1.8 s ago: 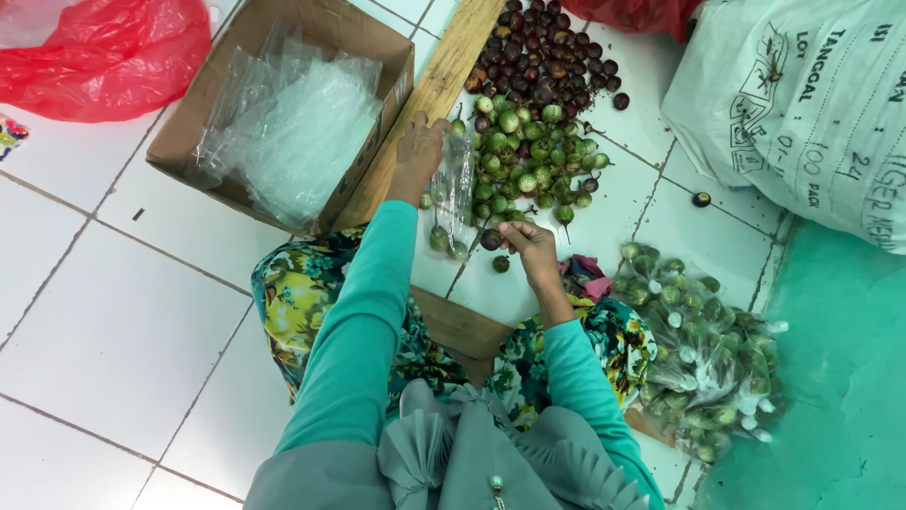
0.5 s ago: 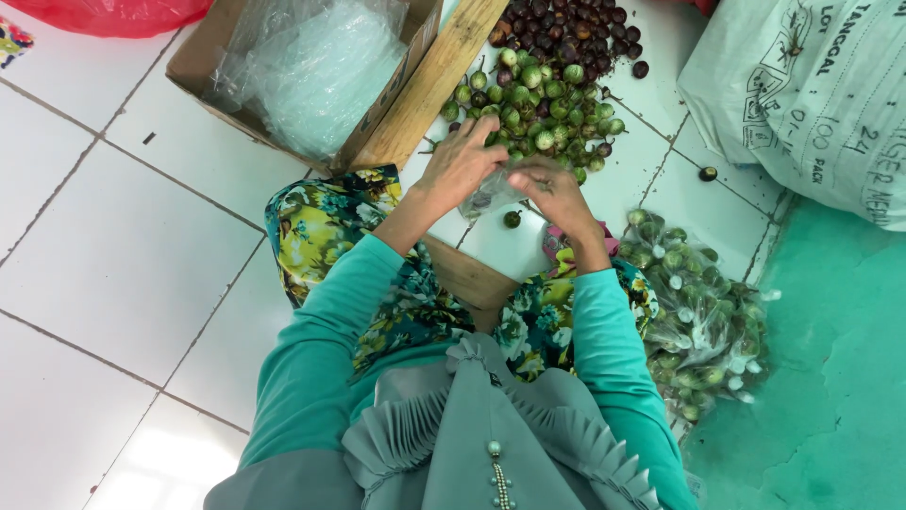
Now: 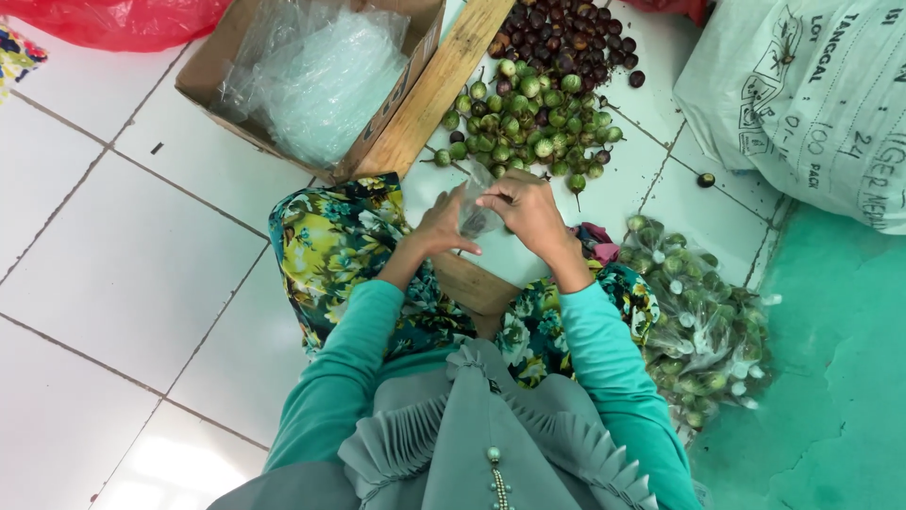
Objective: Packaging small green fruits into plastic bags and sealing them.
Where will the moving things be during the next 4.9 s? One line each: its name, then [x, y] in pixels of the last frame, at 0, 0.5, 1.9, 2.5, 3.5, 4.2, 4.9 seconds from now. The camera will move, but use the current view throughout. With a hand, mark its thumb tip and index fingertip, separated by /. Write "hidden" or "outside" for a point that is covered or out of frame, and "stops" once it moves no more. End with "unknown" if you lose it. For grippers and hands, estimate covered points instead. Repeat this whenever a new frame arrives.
clear plastic bag of fruits: [476, 207] [483, 232] [504, 273] [505, 269] [507, 293] [505, 291] [503, 284]
left hand: [481, 257]/[465, 186] [504, 245]/[515, 250] [517, 281]/[501, 302] [510, 273]/[491, 301] [507, 303]/[491, 322] [513, 288]/[491, 308] [497, 283]/[480, 303]
right hand: [475, 201]/[485, 201] [509, 218]/[532, 155] [521, 245]/[525, 248] [531, 246]/[546, 227] [520, 300]/[512, 272] [519, 290]/[512, 271] [569, 266]/[561, 260]

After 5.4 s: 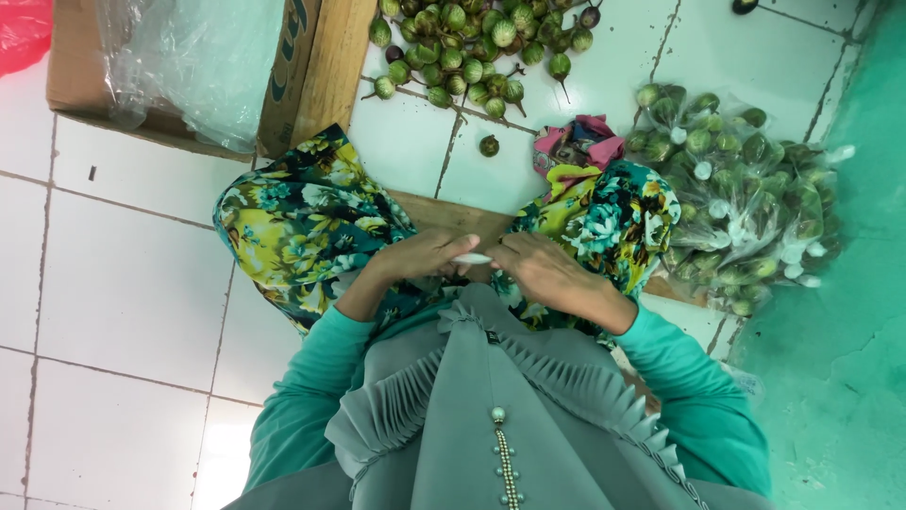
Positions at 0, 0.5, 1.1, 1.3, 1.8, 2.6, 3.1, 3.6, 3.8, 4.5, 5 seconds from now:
clear plastic bag of fruits: [470, 261] [470, 217] [465, 224] [465, 219] [463, 215] [466, 221] [519, 197] [684, 181] [726, 146] [666, 140] hidden
left hand: [477, 239]/[460, 275] [474, 209]/[479, 175] [460, 204]/[454, 198] [471, 210]/[464, 207] [460, 195]/[455, 197] [460, 206]/[467, 190] [519, 205]/[530, 182] [674, 194]/[707, 168] [696, 160]/[757, 123] [636, 143]/[665, 118] [568, 173]/[569, 162]
right hand: [501, 259]/[497, 262] [478, 195]/[478, 189] [470, 203]/[466, 203] [467, 205]/[465, 202] [464, 209]/[471, 166] [471, 199]/[474, 189] [531, 191]/[523, 175] [713, 169]/[705, 151] [748, 128]/[755, 108] [694, 139]/[700, 118] [594, 173]/[605, 132]

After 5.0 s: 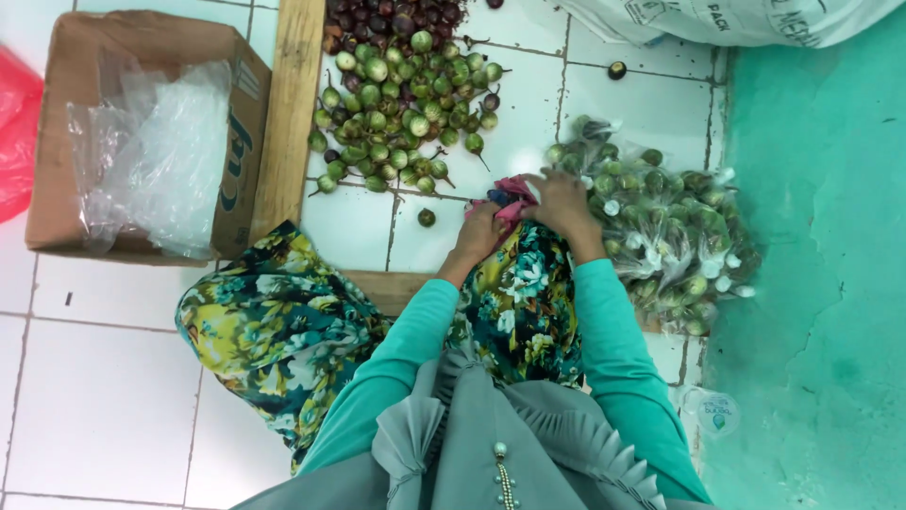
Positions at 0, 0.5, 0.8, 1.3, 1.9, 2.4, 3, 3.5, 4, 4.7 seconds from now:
pink patterned cloth: [510, 200] [490, 225] [480, 222] [480, 222] [480, 222] [480, 222] [480, 222] [477, 219] [468, 221] [455, 221]
narrow clear plastic bag: hidden hidden hidden hidden hidden outside [292, 262] [354, 234] stops
left hand: [501, 220]/[501, 211] [480, 241]/[485, 223] [371, 213]/[377, 198] [206, 200]/[182, 188] [186, 198]/[189, 206] [132, 213]/[133, 202] [315, 225]/[312, 224] [345, 154]/[349, 146] [365, 111]/[360, 89] [457, 214]/[454, 189]
right hand: [519, 215]/[522, 180] [497, 228]/[493, 222] [458, 207]/[451, 196] [198, 195]/[203, 184] [212, 183]/[206, 179] [227, 147]/[218, 110] [404, 263]/[408, 265] [473, 237]/[468, 209] [476, 220]/[473, 210] [455, 207]/[466, 216]

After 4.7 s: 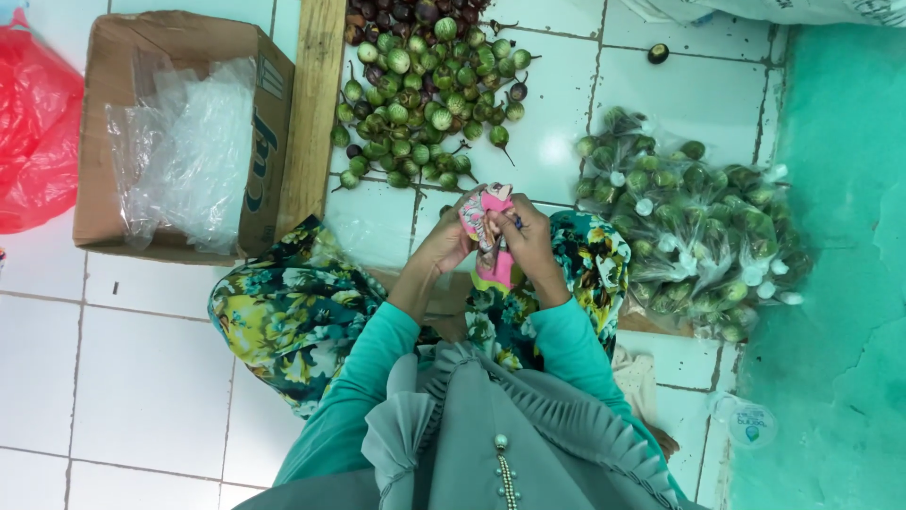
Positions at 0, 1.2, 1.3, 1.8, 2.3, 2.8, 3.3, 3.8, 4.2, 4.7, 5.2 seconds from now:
pink patterned cloth: [488, 229] [505, 219] [496, 219] [478, 232] [478, 232] [478, 232] [478, 232] [478, 232] [486, 228] [501, 226] [445, 231]
narrow clear plastic bag: [379, 238] [379, 238] [379, 238] [379, 238] [378, 253] [379, 252] [374, 253] [397, 263] [411, 311] [431, 310] [431, 310]
small green fruit: [469, 227] [430, 210] [420, 211] [448, 232] [469, 218] [470, 218] [444, 240] [415, 250] [389, 259] [397, 256] [397, 256]
left hand: [490, 216]/[487, 189] [425, 202]/[428, 214] [412, 204]/[418, 217] [430, 227]/[433, 232] [444, 266]/[437, 267] [439, 253]/[436, 254] [426, 244]/[427, 241] [391, 248]/[391, 244] [413, 286]/[420, 277] [460, 228]/[449, 201] [455, 217]/[461, 220]
right hand: [488, 211]/[500, 220] [516, 203]/[522, 179] [502, 214]/[512, 188] [454, 219]/[451, 218] [478, 207]/[476, 203] [480, 209]/[478, 205] [448, 229]/[451, 224] [425, 259]/[418, 251] [481, 209]/[480, 194] [501, 209]/[494, 198] [451, 232]/[450, 202]

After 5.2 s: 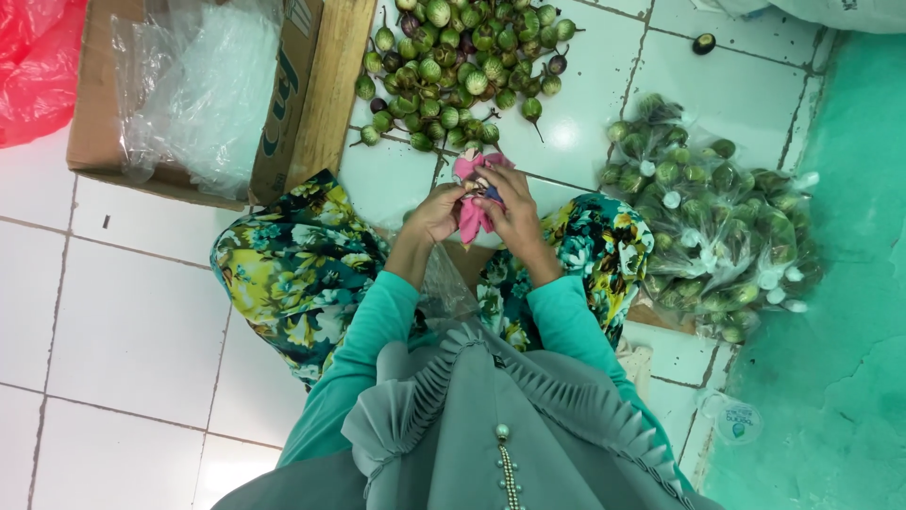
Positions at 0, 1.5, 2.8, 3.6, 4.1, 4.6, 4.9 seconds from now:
pink patterned cloth: [478, 194] [515, 198] [515, 198] [515, 198] [511, 200] [456, 216] [489, 204]
narrow clear plastic bag: [442, 279] [442, 279] [429, 229] [445, 266] stops
small dark green fruit: [467, 188] [452, 226] [421, 217] hidden hidden hidden hidden
long-stemmed green fruit: [531, 109] [531, 109] [531, 109] [522, 121] [430, 175] [453, 196] [466, 208]
left hand: [475, 185]/[479, 189] [452, 224]/[443, 192] [405, 211]/[415, 184] [451, 180]/[458, 177] [439, 181]/[431, 176] [465, 205]/[471, 206] [459, 200]/[466, 207]
right hand: [474, 198]/[478, 167] [466, 210]/[463, 197] [430, 223]/[422, 214] [526, 140]/[527, 144] [496, 215]/[498, 183] [465, 224]/[464, 196] [491, 185]/[497, 179]

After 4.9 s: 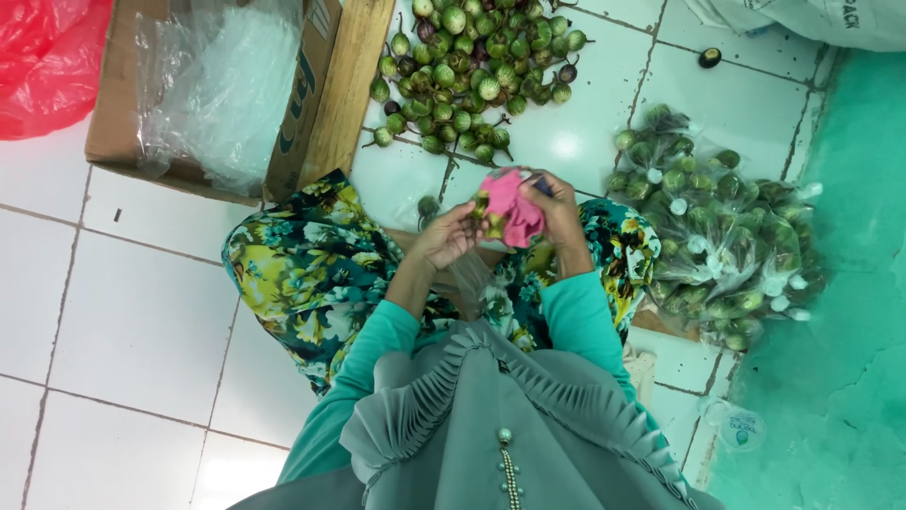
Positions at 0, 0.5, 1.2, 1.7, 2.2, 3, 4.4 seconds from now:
pink patterned cloth: [511, 207] [488, 198] [509, 208] [506, 217] [544, 161] [532, 173] [532, 173]
narrow clear plastic bag: [464, 271] [464, 271] [464, 271] [464, 271] [464, 271] [445, 253] [374, 209]
long-stemmed green fruit: [478, 213] [479, 210] [479, 207] [481, 198] [450, 200] [481, 303] hidden
left hand: [471, 205]/[478, 212] [479, 195]/[473, 199] [483, 186]/[480, 202] [481, 183]/[475, 204] [446, 181]/[453, 203] [477, 304]/[461, 307] [397, 210]/[386, 186]
right hand: [507, 190]/[512, 185] [494, 201]/[482, 185] [504, 189]/[503, 174] [490, 191]/[492, 182] [502, 192]/[510, 170] [505, 298]/[502, 294] [422, 207]/[428, 202]

